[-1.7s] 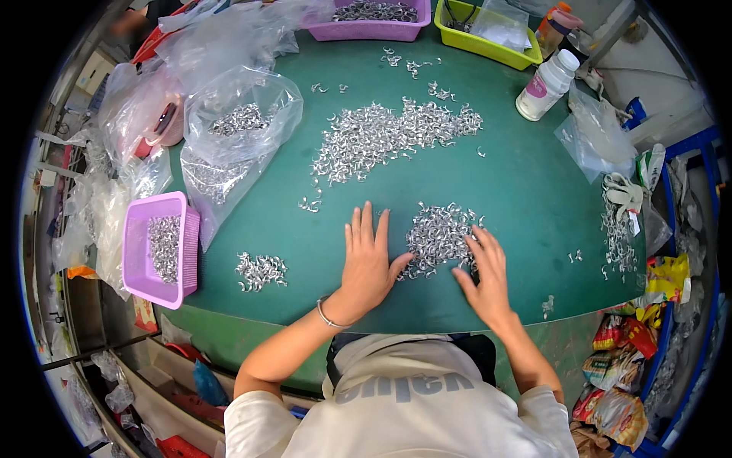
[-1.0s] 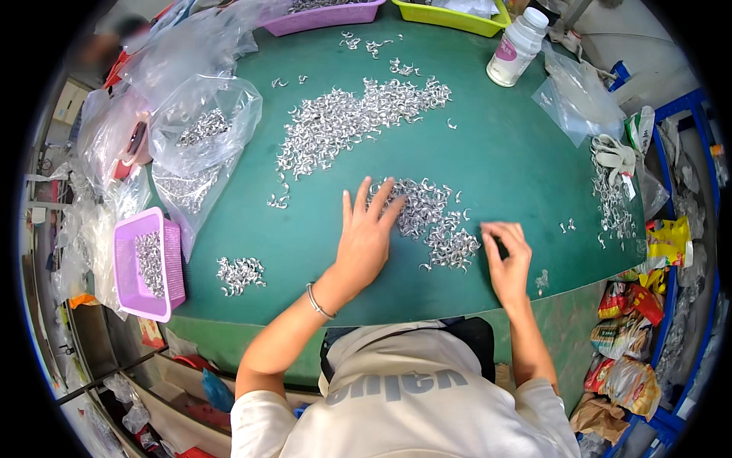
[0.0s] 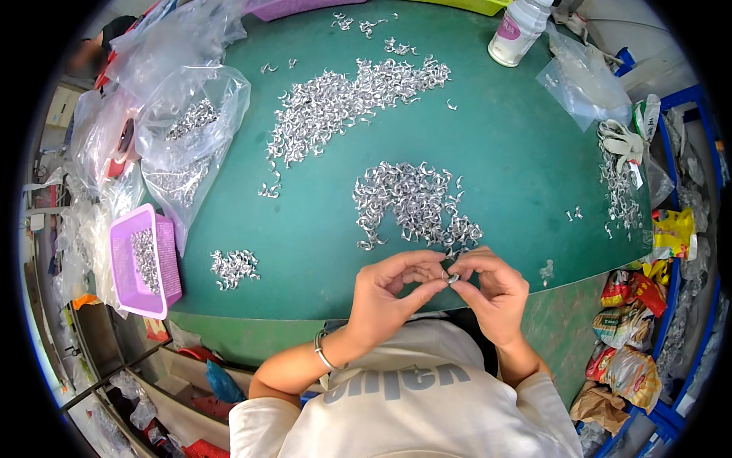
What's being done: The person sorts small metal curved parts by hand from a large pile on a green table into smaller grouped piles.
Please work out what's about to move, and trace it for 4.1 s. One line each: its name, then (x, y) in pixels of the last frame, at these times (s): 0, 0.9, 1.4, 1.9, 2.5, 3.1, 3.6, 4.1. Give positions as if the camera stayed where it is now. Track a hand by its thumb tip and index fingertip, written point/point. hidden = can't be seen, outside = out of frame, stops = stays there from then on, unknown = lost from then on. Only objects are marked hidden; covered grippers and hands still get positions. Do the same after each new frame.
handful of curved metal parts: (452, 278) (415, 287) (419, 286) (422, 285) (428, 286) (428, 271) (432, 288) hidden
small curved metal part: hidden (480, 230) (461, 272) (459, 285) (433, 284) hidden hidden hidden
small curved metal part: hidden hidden hidden hidden (475, 235) (463, 271) (450, 284) hidden
left hand: (439, 285)/(442, 264) (415, 277)/(415, 279) (455, 281)/(457, 264) (451, 293)/(450, 284) (428, 272)/(424, 281) (454, 282)/(457, 266) (444, 276)/(447, 284) (437, 265)/(448, 270)
right hand: (451, 284)/(458, 265) (487, 240)/(490, 230) (466, 270)/(468, 262) (463, 289)/(460, 274) (482, 243)/(483, 226) (469, 274)/(462, 260) (464, 277)/(462, 274) (482, 247)/(484, 240)

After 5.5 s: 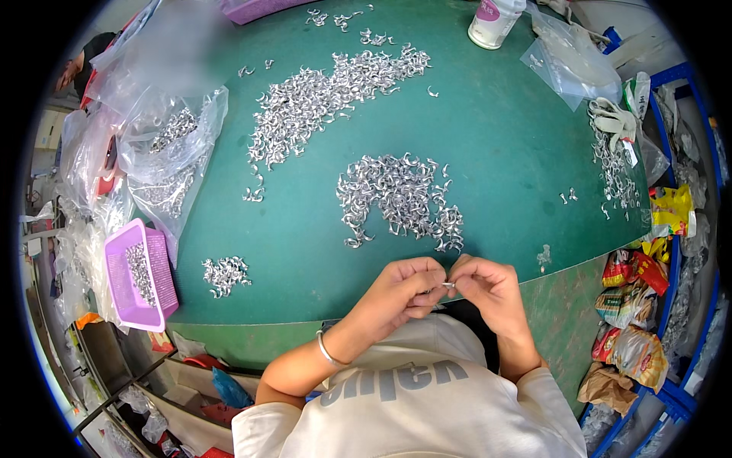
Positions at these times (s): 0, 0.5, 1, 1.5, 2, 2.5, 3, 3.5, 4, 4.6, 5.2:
handful of curved metal parts: hidden (421, 281) (416, 276) (411, 271) (413, 274) (408, 271) (411, 271) (414, 271) (417, 271) (427, 271) (419, 269)
small curved metal part: hidden hidden (478, 228) (443, 268) (446, 279) (469, 254) (562, 193) stops
small curved metal part: hidden hidden hidden hidden hidden hidden hidden (480, 226) (456, 268) hidden hidden
small curved metal part: hidden hidden hidden hidden hidden hidden hidden hidden (463, 215) (466, 216) (459, 269)
left hand: (438, 275)/(439, 283) (425, 263)/(438, 269) (430, 262)/(444, 260) (439, 273)/(437, 267) (437, 278)/(440, 272) (430, 262)/(440, 257) (449, 274)/(457, 261) (437, 260)/(443, 245) (451, 277)/(451, 271) (430, 263)/(446, 259) (445, 270)/(448, 265)
right hand: (456, 282)/(453, 273) (462, 232)/(466, 224) (478, 237)/(482, 232) (444, 281)/(449, 268) (446, 286)/(450, 272) (485, 254)/(492, 248) (543, 209)/(548, 200) (485, 237)/(487, 229) (461, 274)/(464, 265) (477, 225)/(478, 215) (463, 272)/(460, 262)

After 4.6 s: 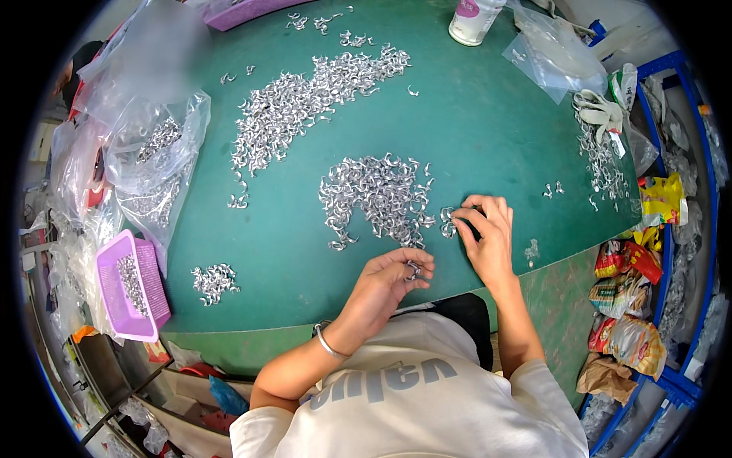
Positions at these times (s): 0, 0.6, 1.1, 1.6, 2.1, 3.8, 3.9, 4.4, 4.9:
small curved metal part: (450, 214) (442, 268) (424, 268) hidden hidden hidden hidden hidden hidden
small curved metal part: hidden (449, 230) (449, 230) (455, 234) (455, 242) (435, 269) (423, 272) hidden hidden
small curved metal part: hidden hidden hidden (439, 236) (439, 236) (439, 236) (439, 237) (436, 269) hidden
left hand: (414, 263)/(431, 258) (430, 270)/(433, 264) (417, 258)/(426, 268) (414, 260)/(429, 259) (412, 248)/(426, 251) (421, 261)/(429, 268) (418, 261)/(427, 261) (429, 271)/(431, 259) (417, 264)/(428, 267)
right hand: (461, 222)/(462, 212) (448, 271)/(445, 261) (473, 240)/(472, 228) (459, 240)/(463, 231) (459, 247)/(463, 231) (450, 244)/(454, 232) (447, 244)/(450, 234) (443, 270)/(444, 264) (440, 248)/(449, 242)

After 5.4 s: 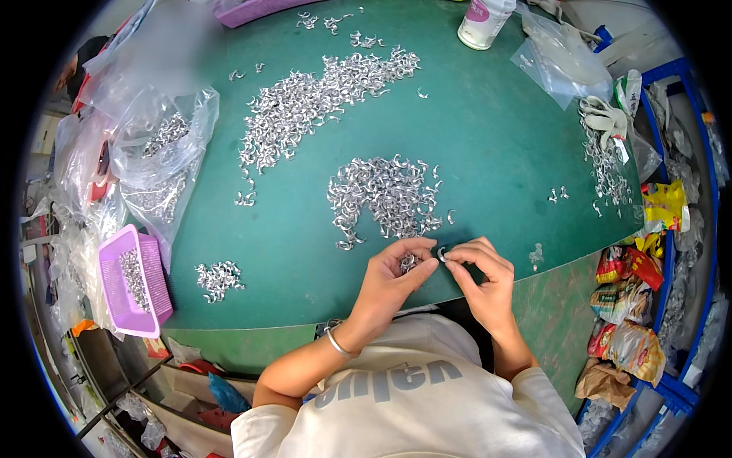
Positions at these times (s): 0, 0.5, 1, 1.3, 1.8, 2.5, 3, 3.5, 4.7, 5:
handful of curved metal parts: (408, 263) (419, 281) (410, 273) (405, 269) (415, 287) (403, 255) (409, 258) (414, 279) (408, 271) (407, 272)
small curved metal part: (441, 253) (440, 272) hidden hidden hidden hidden hidden hidden hidden hidden
small curved metal part: (450, 216) (450, 216) (452, 227) (445, 262) (427, 279) hidden hidden hidden hidden hidden
small curved metal part: hidden hidden hidden hidden hidden (442, 237) (441, 252) (436, 267) hidden hidden
left hand: (432, 263)/(435, 254) (429, 267)/(434, 270) (422, 257)/(430, 260) (434, 267)/(436, 256) (419, 266)/(428, 279) (428, 250)/(432, 248) (432, 257)/(435, 250) (427, 264)/(433, 267) stops
right hand: (448, 264)/(452, 254) (444, 274)/(445, 262) (455, 239)/(458, 232) (448, 268)/(452, 252) (453, 247)/(452, 233) (451, 248)/(452, 239) (443, 258)/(443, 245) (441, 270)/(443, 264) (447, 266)/(448, 261) (448, 239)/(451, 234)

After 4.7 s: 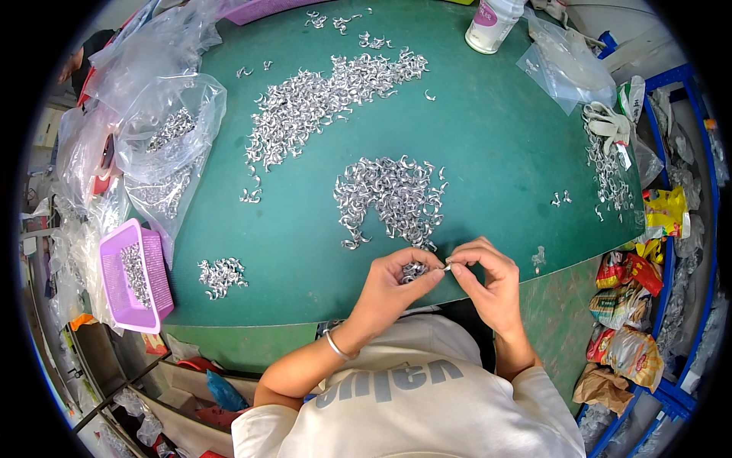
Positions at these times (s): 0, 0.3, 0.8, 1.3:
handful of curved metal parts: (413, 271) (412, 272) (402, 290) (400, 298)
left hand: (437, 273)/(439, 268) (434, 274)/(438, 268) (433, 287)/(435, 277) (433, 289)/(436, 278)
right hand: (451, 267)/(453, 261) (452, 240)/(455, 235) (445, 281)/(446, 270) (446, 291)/(449, 277)

